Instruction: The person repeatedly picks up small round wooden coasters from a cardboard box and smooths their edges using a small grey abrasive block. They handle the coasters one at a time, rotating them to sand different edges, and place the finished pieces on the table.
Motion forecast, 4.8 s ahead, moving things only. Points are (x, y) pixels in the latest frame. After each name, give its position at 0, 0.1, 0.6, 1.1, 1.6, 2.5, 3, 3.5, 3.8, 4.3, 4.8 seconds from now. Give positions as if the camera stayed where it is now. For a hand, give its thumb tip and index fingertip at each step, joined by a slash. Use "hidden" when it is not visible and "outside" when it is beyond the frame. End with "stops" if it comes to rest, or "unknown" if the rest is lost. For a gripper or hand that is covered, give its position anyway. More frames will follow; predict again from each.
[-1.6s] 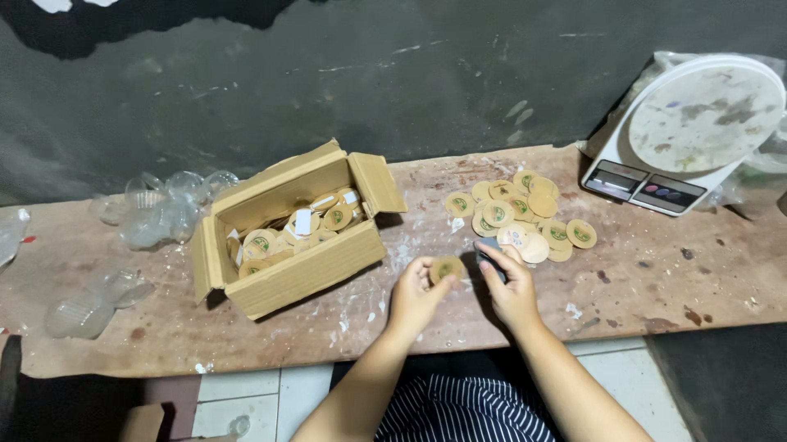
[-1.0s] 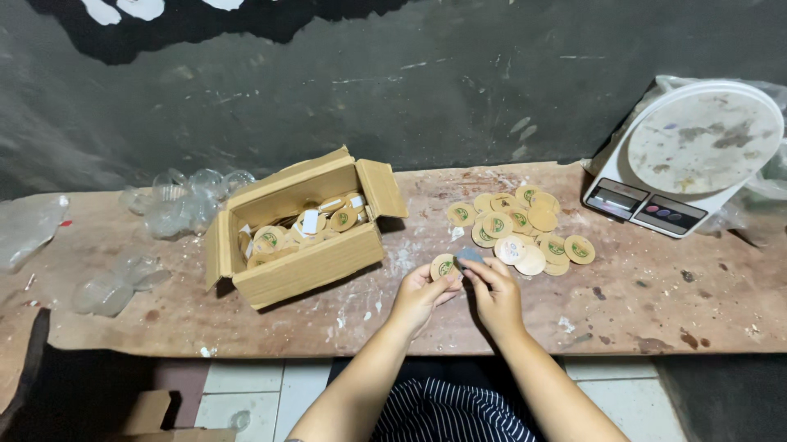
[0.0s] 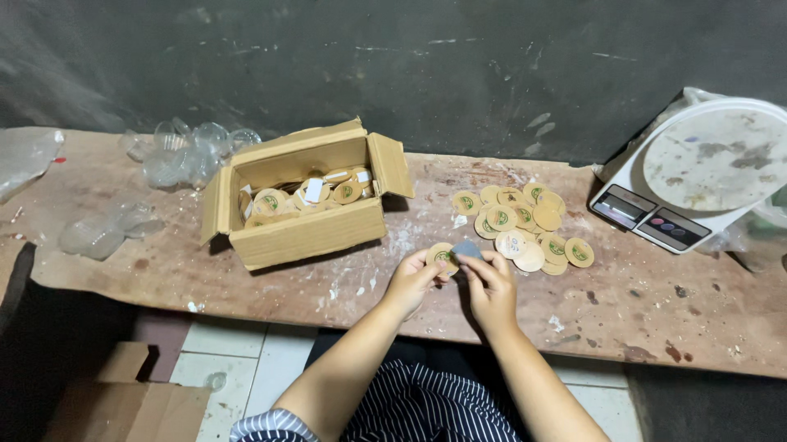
round wooden coaster with green logo: (443, 258) (439, 255) (441, 255) (442, 259) (442, 260) (444, 267) (451, 273) (445, 258) stops
left hand: (447, 262)/(446, 258) (443, 259)/(444, 257) (445, 260)/(445, 258) (447, 264)/(449, 258) (447, 264)/(449, 253) (448, 272)/(454, 260) (454, 278)/(453, 271) (445, 260)/(443, 245) (451, 261)/(450, 246) (450, 266)/(441, 240) (445, 256)/(443, 245)

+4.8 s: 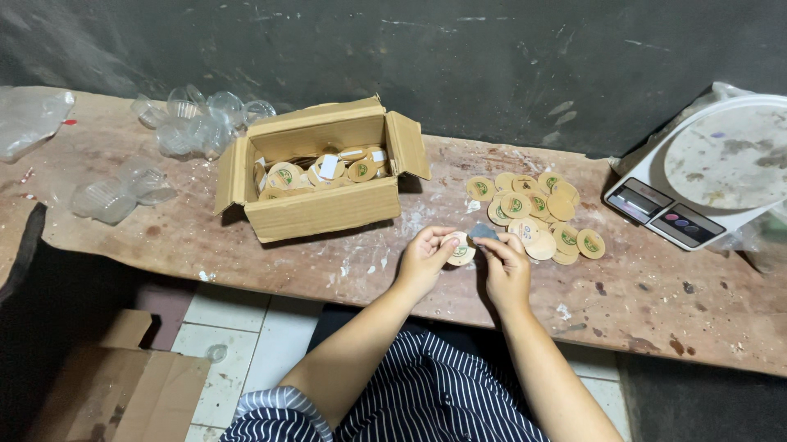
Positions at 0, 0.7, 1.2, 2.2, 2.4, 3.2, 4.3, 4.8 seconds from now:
small grey abrasive block: (482, 233) (478, 235) (474, 236) (484, 234) (485, 232) (462, 249) (482, 236) (486, 235)
left hand: (458, 241)/(455, 229) (459, 241)/(464, 227) (447, 240)/(450, 227) (455, 239)/(457, 219) (460, 244)/(465, 224) (450, 234)/(439, 224) (454, 242)/(459, 233) (458, 243)/(453, 236)
right hand: (483, 245)/(476, 239) (479, 245)/(472, 241) (476, 248)/(468, 243) (485, 246)/(477, 238) (486, 244)/(480, 236) (470, 256)/(458, 250) (484, 246)/(477, 240) (486, 245)/(481, 240)

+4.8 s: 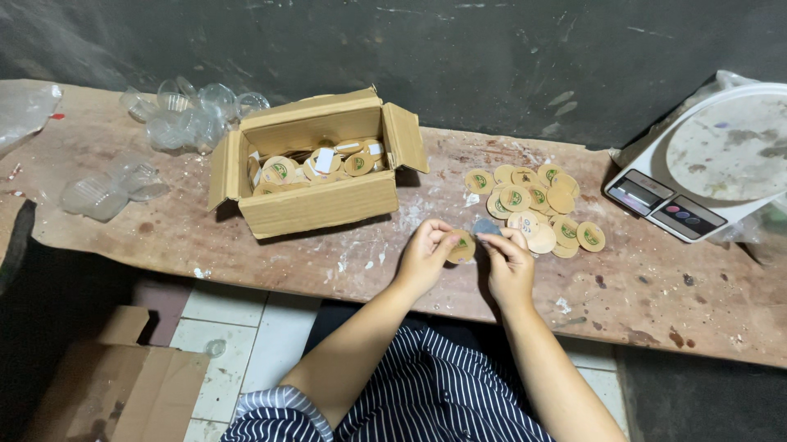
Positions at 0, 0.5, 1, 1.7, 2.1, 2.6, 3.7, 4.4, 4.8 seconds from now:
small grey abrasive block: (484, 228) (476, 229) (473, 229) (468, 233) (470, 232) (467, 232) (496, 229) (486, 230) (474, 234)
round wooden coaster with green logo: (459, 246) (460, 251) (467, 258) (466, 262) (465, 260) (467, 261) (464, 252) (460, 238) (456, 243)
left hand: (456, 237)/(451, 230) (460, 239)/(454, 231) (469, 250)/(449, 232) (473, 257)/(450, 230) (472, 252)/(448, 227) (474, 253)/(451, 228) (461, 242)/(455, 227) stops
right hand: (484, 239)/(479, 234) (481, 241)/(472, 233) (479, 241)/(470, 236) (476, 245)/(465, 241) (478, 245)/(469, 240) (478, 248)/(465, 239) (495, 240)/(490, 235) (484, 242)/(480, 233) (474, 249)/(467, 240)

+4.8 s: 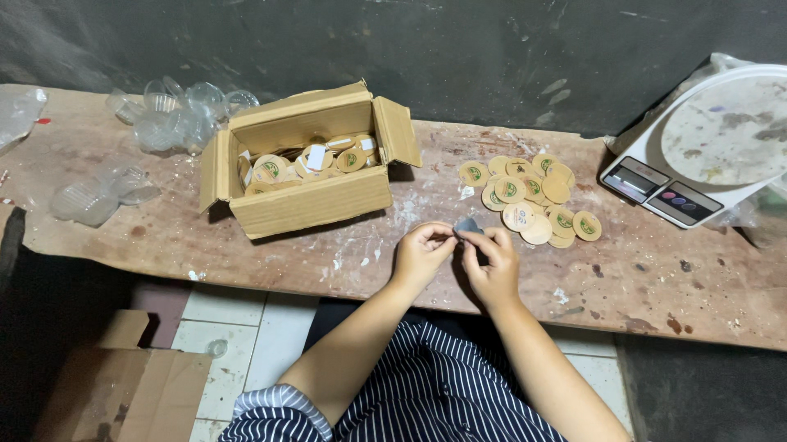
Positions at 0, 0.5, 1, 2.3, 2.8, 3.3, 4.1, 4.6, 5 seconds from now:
small grey abrasive block: (467, 227) (473, 228) (464, 229) (544, 211) (453, 234) (440, 219) (522, 210) stops
round wooden coaster with green logo: (450, 237) (454, 238) (449, 235) (510, 218) (554, 219) stops
round wooden coaster with green logo: (269, 168) (269, 168) (269, 168) (269, 168) (269, 168) (269, 168) (270, 170) (270, 171) (317, 160)
left hand: (456, 240)/(454, 233) (456, 240)/(456, 234) (454, 238)/(435, 225) (422, 210)/(440, 221) (437, 231)/(452, 245) (454, 267)/(461, 268) (258, 177)/(263, 171) (249, 174)/(259, 159) (309, 161)/(295, 145)
right hand: (467, 242)/(461, 234) (475, 239)/(468, 233) (467, 245)/(459, 236) (528, 213)/(538, 197) (449, 248)/(456, 237) (433, 239)/(439, 217) (512, 220)/(520, 206) (513, 224)/(519, 213) (507, 225)/(516, 211)

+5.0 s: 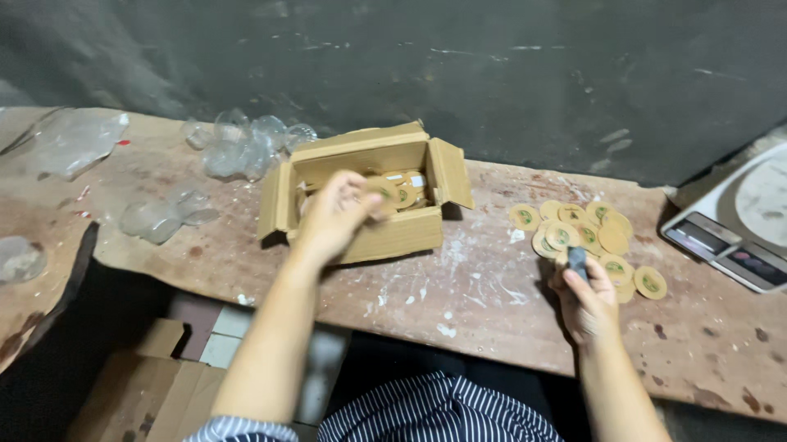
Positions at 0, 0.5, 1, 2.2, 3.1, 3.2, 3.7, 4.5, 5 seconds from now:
small grey abrasive block: (577, 262) (517, 283) (524, 274) (502, 285) (526, 272) (526, 271) (527, 266) (521, 271) (528, 267)
round wooden coaster with green logo: (379, 196) (491, 267) (486, 264) (489, 269) (493, 272) (493, 271) (500, 282) (488, 267) (498, 279)
left hand: (375, 199)/(361, 182) (493, 265)/(487, 262) (487, 263)/(480, 259) (488, 269)/(482, 263) (494, 270)/(490, 264) (494, 270)/(490, 263) (503, 283)/(499, 272) (492, 267)/(483, 263) (504, 282)/(491, 276)
right hand: (565, 272)/(574, 259) (512, 297)/(506, 281) (516, 290)/(511, 271) (515, 298)/(498, 285) (521, 282)/(512, 271) (524, 282)/(513, 270) (525, 282)/(518, 271) (514, 292)/(511, 274) (523, 284)/(518, 269)

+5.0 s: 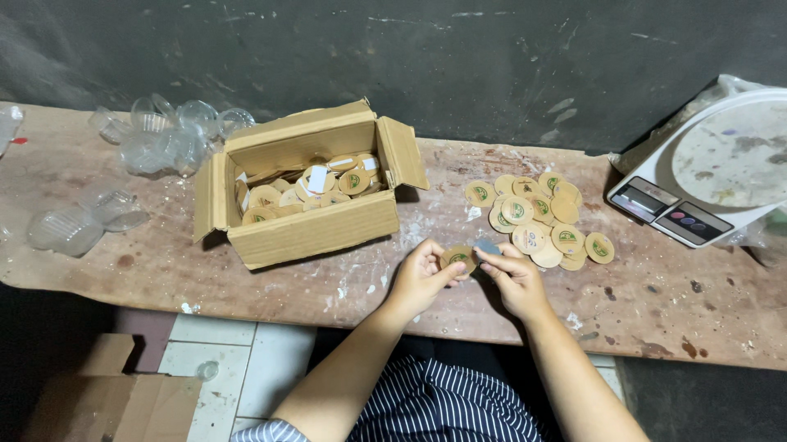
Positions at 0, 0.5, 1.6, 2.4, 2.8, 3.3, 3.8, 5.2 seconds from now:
round wooden coaster with green logo: (459, 262) (457, 259) (464, 267) (455, 256) (455, 254) (470, 273) (447, 253) (466, 277)
left hand: (465, 265)/(452, 259) (460, 259)/(451, 254) (470, 273)/(460, 264) (458, 258)/(450, 247) (459, 255)/(450, 247) (471, 274)/(468, 262) (450, 252)/(446, 240) (475, 278)/(474, 271)

